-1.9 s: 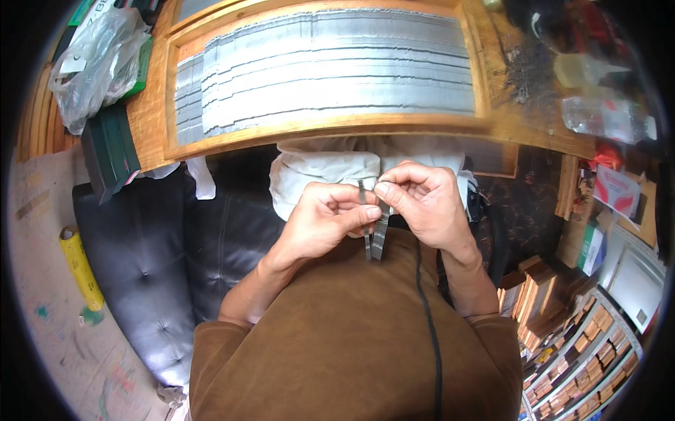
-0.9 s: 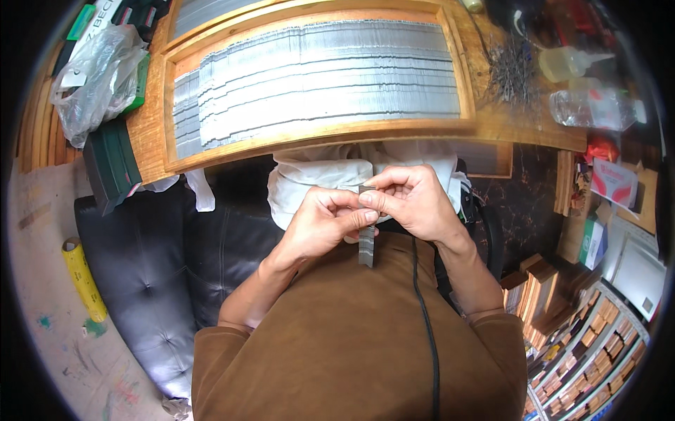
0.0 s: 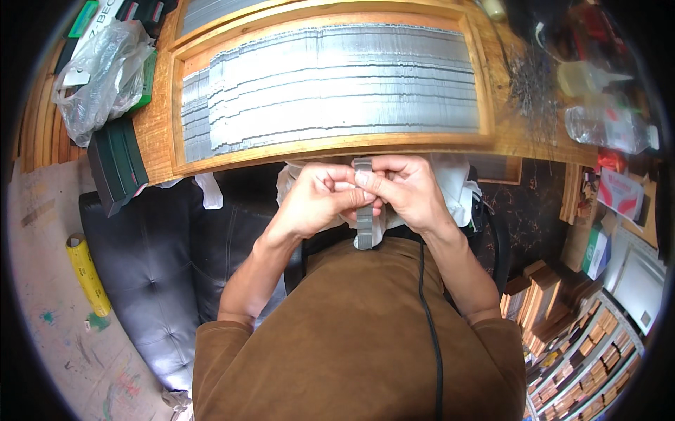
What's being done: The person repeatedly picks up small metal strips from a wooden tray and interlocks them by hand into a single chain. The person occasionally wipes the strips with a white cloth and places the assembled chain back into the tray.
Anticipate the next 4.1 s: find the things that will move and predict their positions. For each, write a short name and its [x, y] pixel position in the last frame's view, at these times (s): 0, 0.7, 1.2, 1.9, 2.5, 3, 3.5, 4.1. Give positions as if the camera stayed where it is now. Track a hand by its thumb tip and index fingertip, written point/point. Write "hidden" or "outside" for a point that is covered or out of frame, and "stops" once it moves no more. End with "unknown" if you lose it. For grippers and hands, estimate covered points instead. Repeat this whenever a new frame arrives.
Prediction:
narrow bundle of thin metal strips: [364, 207] [366, 234] [365, 237] [366, 238] [366, 237] [367, 237] [369, 236] [377, 229]
left hand: [373, 193]/[375, 192] [372, 219]/[379, 213] [372, 219]/[378, 217] [372, 220]/[378, 217] [373, 222]/[377, 219] [373, 221]/[378, 221] [375, 222]/[379, 221] [375, 214]/[380, 209]
right hand: [361, 176]/[358, 182] [357, 198]/[362, 206] [356, 200]/[365, 209] [357, 200]/[362, 206] [362, 199]/[361, 188] [365, 196]/[364, 188] [368, 193]/[364, 196] [395, 186]/[391, 186]

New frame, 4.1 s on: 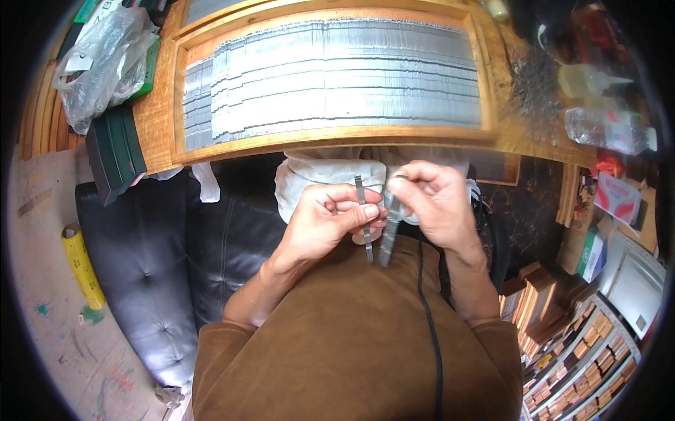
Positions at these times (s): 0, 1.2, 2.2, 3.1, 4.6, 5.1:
narrow bundle of thin metal strips: [378, 222] [399, 208] [452, 121] outside outside hidden
left hand: [376, 207]/[381, 202] [405, 196]/[409, 197] [437, 152]/[437, 133] outside [451, 36]/[452, 2] [444, 4]/outside
right hand: [396, 179]/[392, 179] [403, 171]/[399, 171] [462, 94]/[458, 84] outside outside [502, 17]/[497, 15]

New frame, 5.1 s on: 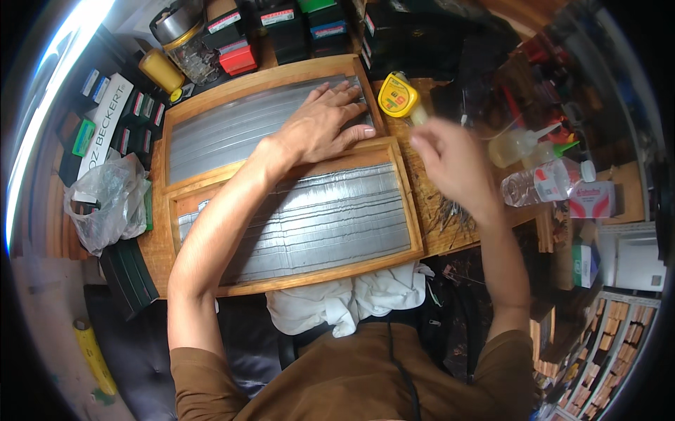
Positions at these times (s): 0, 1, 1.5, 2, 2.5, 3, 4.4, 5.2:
left hand: [370, 136]/[360, 104] [356, 126]/[350, 102] [358, 127]/[348, 106] [355, 133]/[345, 112] [339, 99]/[344, 95] [361, 95]/[357, 91] [358, 101]/[351, 104] [347, 87]/[350, 91]
right hand: [418, 138]/[415, 134] [439, 208]/[444, 199] [438, 207]/[442, 199] [438, 207]/[442, 199] [439, 207]/[442, 199] stops

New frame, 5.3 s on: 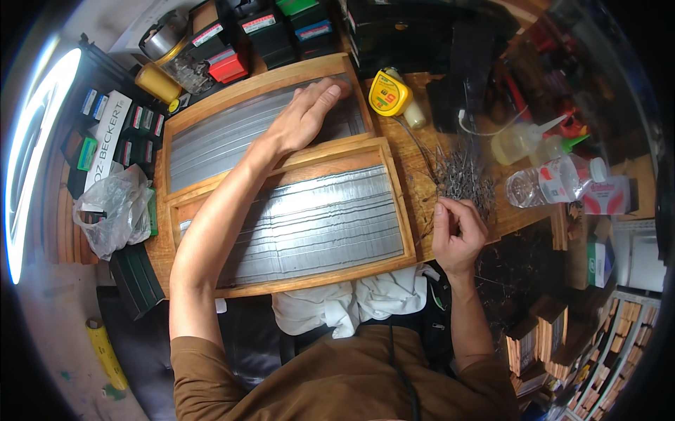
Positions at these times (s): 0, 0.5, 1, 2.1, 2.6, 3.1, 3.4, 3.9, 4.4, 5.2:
wide bundle of thin metal strips: hidden hidden hidden [216, 250] [206, 253] [175, 272] [261, 325] [339, 304] [342, 329] [341, 337]
left hand: [335, 87]/[342, 87] [330, 93]/[330, 84] [240, 196]/[249, 183] [240, 289]/[228, 278] [187, 256]/[178, 239] [171, 268]/[174, 256] [251, 318]/[256, 307] [340, 292]/[346, 288] [344, 319]/[345, 293] [347, 323]/[347, 298]
right hand: [440, 205]/[443, 199] [442, 204]/[445, 197] [456, 201]/[454, 192] [206, 205]/[212, 197] [176, 220]/[188, 210] [159, 265]/[162, 243] [304, 361]/[292, 355] [345, 343]/[342, 334] [442, 313]/[389, 304] [440, 306]/[390, 299]

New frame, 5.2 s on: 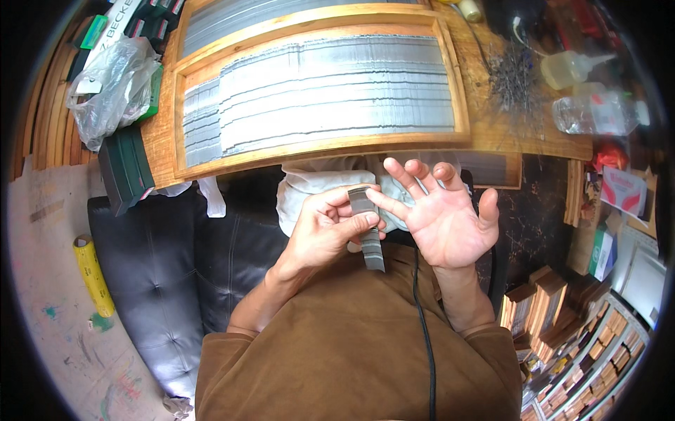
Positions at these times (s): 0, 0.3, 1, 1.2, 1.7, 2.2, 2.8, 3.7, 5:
wide bundle of thin metal strips: [369, 230] [371, 233] [375, 238] [374, 238] [372, 233] [369, 231] [356, 202] [396, 226] [392, 238]
white cloth: [369, 181] [369, 181] [369, 181] [369, 181] [369, 181] [369, 181] [369, 181] [384, 188] [385, 188]
left hand: [375, 217]/[377, 187] [378, 217]/[381, 192] [382, 223]/[388, 198] [383, 222]/[389, 198] [378, 216]/[381, 192] [376, 213]/[377, 188] [356, 186]/[361, 178] [406, 217]/[409, 211] [406, 228]/[409, 222]
right hand: [500, 198]/[446, 174] [501, 194]/[446, 173] [499, 186]/[441, 171] [499, 186]/[440, 172] [502, 189]/[452, 178] [500, 186]/[454, 180] [368, 250]/[365, 243] [415, 216]/[420, 207] [394, 214]/[398, 190]

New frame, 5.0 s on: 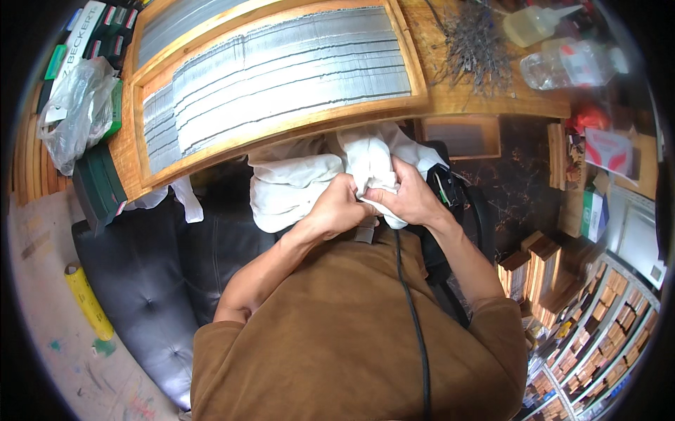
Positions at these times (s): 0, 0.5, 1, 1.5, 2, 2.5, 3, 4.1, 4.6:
wide bundle of thin metal strips: [366, 219] [339, 177] [340, 174] [341, 178] [331, 180] [336, 181] [336, 180] [341, 187] [345, 190]
left hand: [379, 207]/[382, 200] [346, 171]/[345, 153] [343, 167]/[348, 157] [336, 166]/[341, 160] [326, 165]/[337, 164] [326, 170]/[344, 163] [320, 161]/[341, 159] [330, 173]/[340, 163] [340, 175]/[348, 170]
right hand: [364, 193]/[366, 169] [405, 144]/[402, 133] [361, 177]/[375, 160] [385, 191]/[372, 176] [366, 239]/[365, 223] [350, 241]/[344, 228] [349, 237]/[341, 224] [353, 249]/[349, 237] [351, 250]/[345, 239]

